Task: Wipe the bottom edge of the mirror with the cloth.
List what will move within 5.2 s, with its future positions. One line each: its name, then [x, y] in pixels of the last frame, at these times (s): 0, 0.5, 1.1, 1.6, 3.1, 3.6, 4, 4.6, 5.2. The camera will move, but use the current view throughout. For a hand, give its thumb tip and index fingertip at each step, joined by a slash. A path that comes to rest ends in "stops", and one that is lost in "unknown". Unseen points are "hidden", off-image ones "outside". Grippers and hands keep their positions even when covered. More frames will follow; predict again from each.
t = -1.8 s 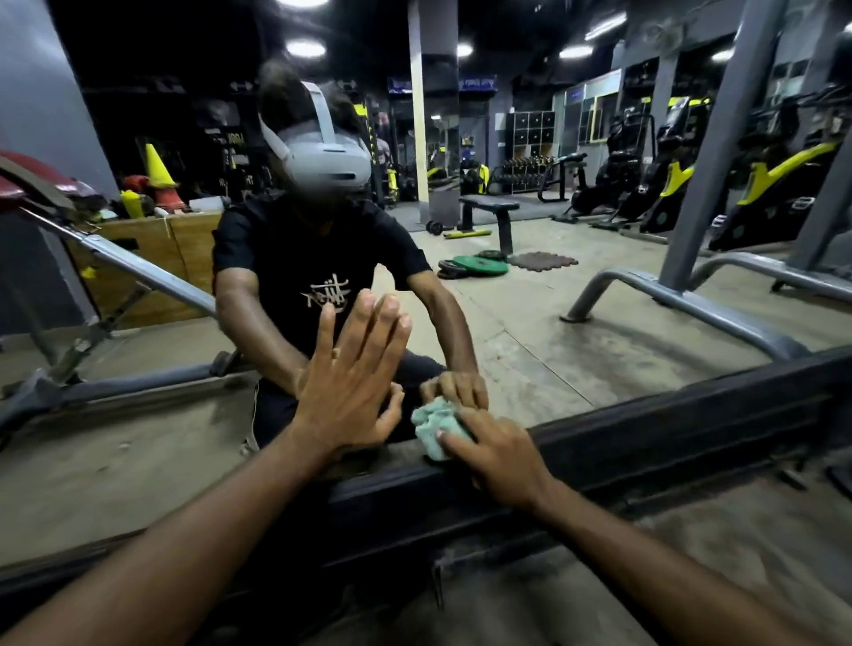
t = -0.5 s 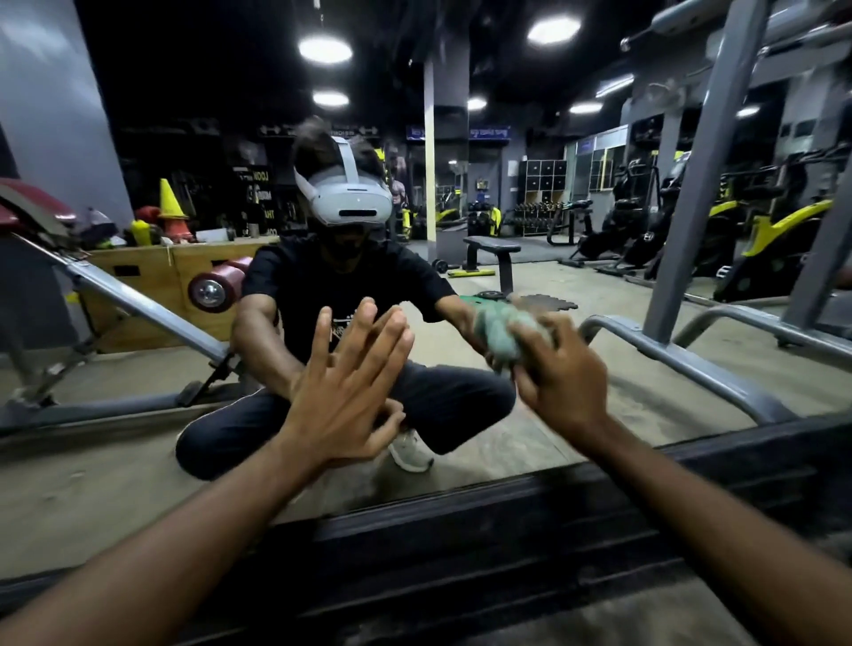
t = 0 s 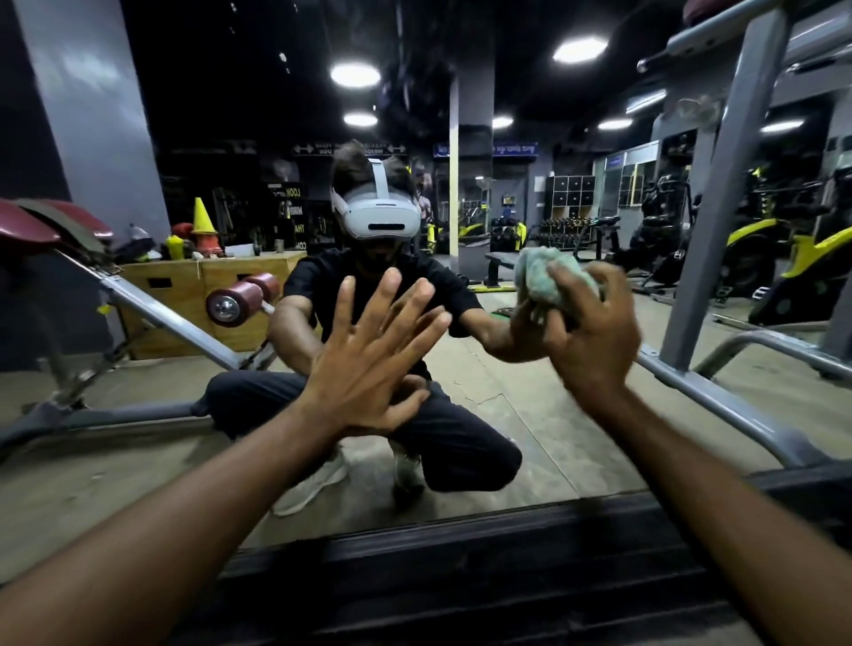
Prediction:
mint green cleaning cloth: [555, 277] [574, 320] [593, 327] [634, 388] [640, 439] [672, 379] [694, 393] [778, 331] [715, 396]
left hand: [422, 380]/[436, 303] [447, 368]/[451, 290] [468, 385]/[477, 315] [472, 459]/[489, 387] [564, 444]/[563, 372] [591, 393]/[595, 318] [624, 375]/[626, 310] [642, 376]/[654, 318] [652, 377]/[663, 317]
right hand: [551, 313]/[555, 268] [573, 354]/[571, 307] [595, 351]/[585, 319] [623, 414]/[627, 384] [649, 456]/[630, 439] [675, 393]/[659, 369] [701, 408]/[689, 388] [768, 357]/[783, 318] [726, 414]/[705, 391]

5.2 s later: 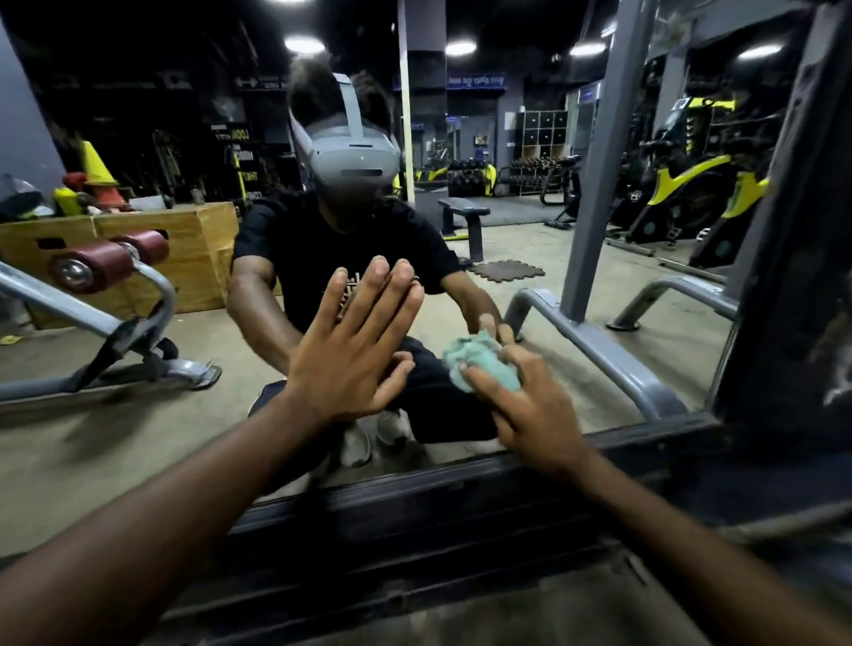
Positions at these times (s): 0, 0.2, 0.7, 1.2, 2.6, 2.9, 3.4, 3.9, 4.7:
mint green cleaning cloth: [483, 366] [564, 318] [553, 418] [616, 370] [711, 348] [690, 393] [568, 445] [626, 558] [596, 545]
left hand: [407, 349]/[407, 277] [412, 365]/[421, 300] [465, 422]/[489, 371] [551, 375]/[564, 304] [603, 384]/[621, 332] [555, 420]/[573, 369] [501, 481]/[484, 414] [610, 545]/[607, 551] [572, 538]/[567, 529]
right hand: [495, 386]/[470, 361] [560, 352]/[557, 310] [557, 437]/[547, 415] [621, 390]/[613, 364] [714, 376]/[721, 347] [683, 418]/[700, 392] [563, 469]/[561, 436] [618, 504]/[599, 531] [615, 512]/[605, 527]

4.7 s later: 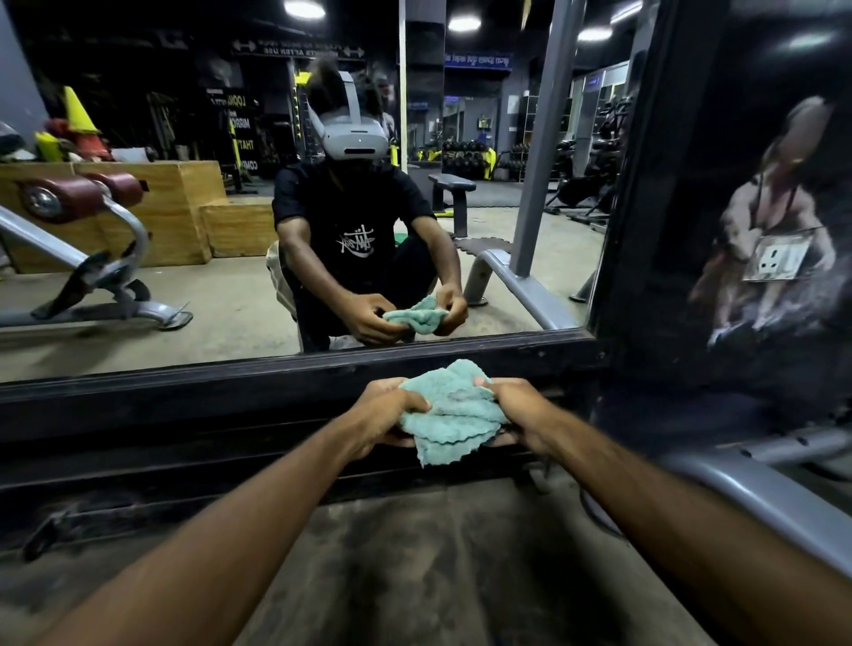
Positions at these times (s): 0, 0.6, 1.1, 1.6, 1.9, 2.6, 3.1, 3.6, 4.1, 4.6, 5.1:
mint green cleaning cloth: [451, 410] [514, 403] [592, 357] [528, 342] [509, 352] [380, 368] [363, 369] [265, 379] [125, 398] [99, 400] [53, 407]
left hand: [431, 402]/[431, 399] [495, 334]/[514, 370] [449, 334]/[483, 290] [387, 334]/[405, 293] [327, 343]/[341, 303] [280, 348]/[295, 312] [192, 363]/[211, 322] [79, 374]/[97, 324] [10, 381]/[20, 330] outside outside
right hand: [470, 384]/[462, 398] [512, 387]/[509, 388] [586, 359]/[612, 351] [514, 364]/[523, 340] [496, 364]/[517, 351] [367, 391]/[394, 361] [349, 396]/[370, 359] [246, 407]/[273, 370] [107, 425]/[134, 380] [77, 413]/[103, 388] [40, 424]/[65, 391]

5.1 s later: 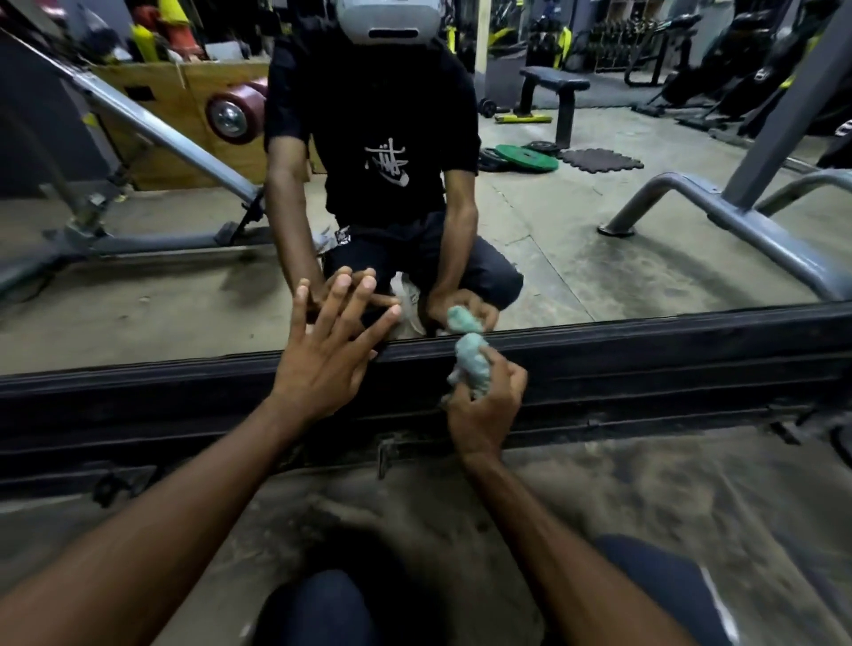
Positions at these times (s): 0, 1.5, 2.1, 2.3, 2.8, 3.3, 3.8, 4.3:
mint green cleaning cloth: [470, 362] [295, 378] [179, 391] [173, 386] [59, 406] [36, 401] outside outside
left hand: [364, 346]/[388, 298] [99, 370]/[106, 327] [31, 390]/[16, 338] [19, 389]/[3, 338] outside outside outside outside
right hand: [461, 378]/[479, 348] [271, 384]/[296, 362] [168, 407]/[187, 372] [151, 400]/[176, 371] [46, 442]/[64, 386] [18, 450]/[44, 384] outside outside

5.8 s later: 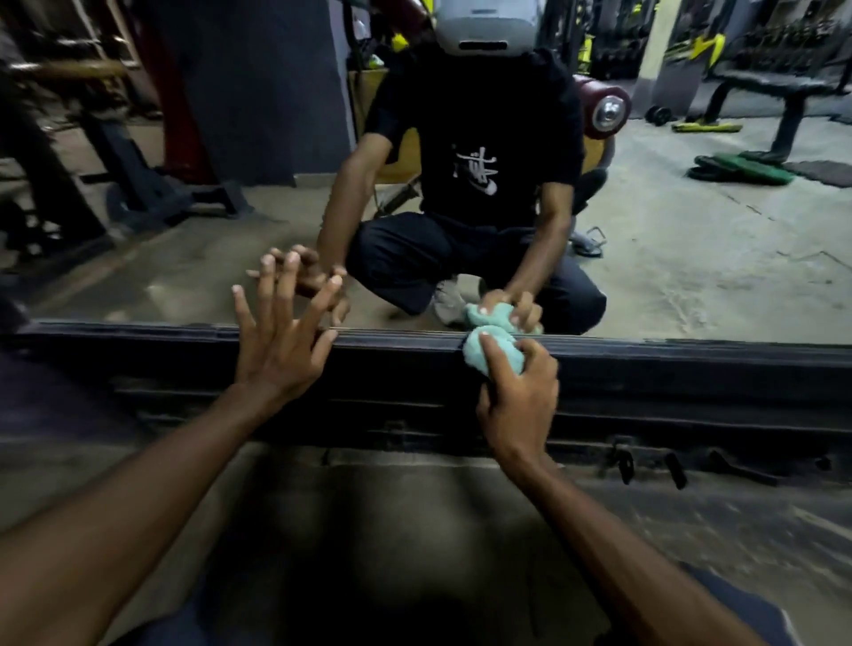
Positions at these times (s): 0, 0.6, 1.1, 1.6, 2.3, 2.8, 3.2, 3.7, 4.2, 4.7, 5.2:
mint green cleaning cloth: [491, 352] [407, 365] [319, 341] [273, 340] [196, 337] [146, 333] [135, 334] [18, 304] outside outside outside
left hand: [327, 328]/[324, 270] [299, 328]/[213, 281] [260, 329]/[216, 280] [196, 343]/[175, 290] [131, 344]/[128, 290] [84, 344]/[75, 291] [18, 339]/[4, 279] outside outside outside outside
right hand: [488, 387]/[486, 334] [412, 397]/[401, 385] [319, 367]/[308, 359] [275, 365]/[267, 354] [193, 369]/[197, 359] [135, 371]/[155, 365] [122, 377]/[127, 369] [17, 332]/[14, 325] outside outside outside

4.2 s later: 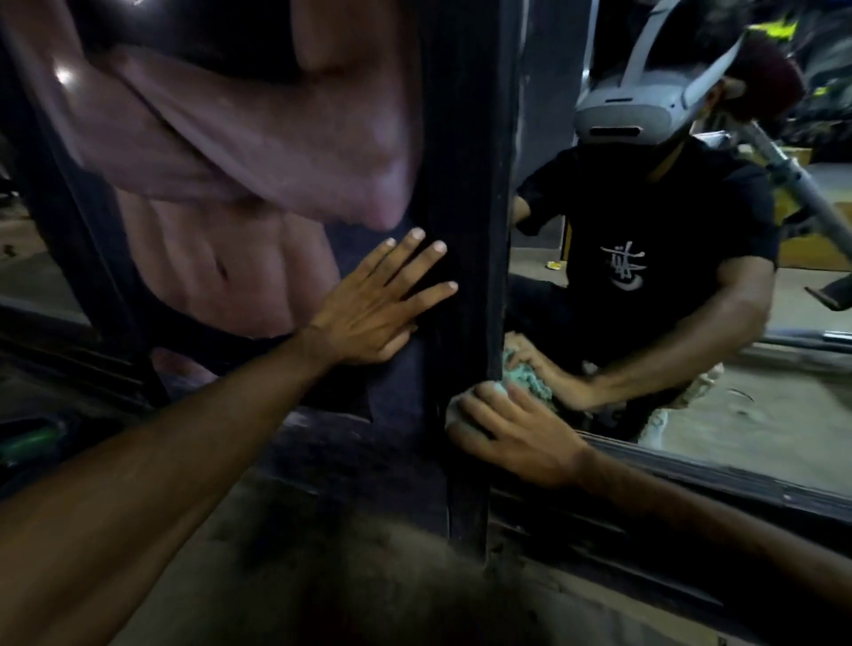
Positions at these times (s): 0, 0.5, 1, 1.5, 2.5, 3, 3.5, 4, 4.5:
mint green cleaning cloth: [477, 401] [453, 391] [440, 283] [445, 162] outside outside outside hidden hidden
left hand: [407, 314]/[448, 265] [437, 255]/[450, 172] [445, 132]/[454, 25] outside outside outside unknown
right hand: [479, 426]/[458, 416] [463, 412]/[452, 405] [458, 279]/[444, 288] [459, 169]/[439, 178] outside outside outside unknown

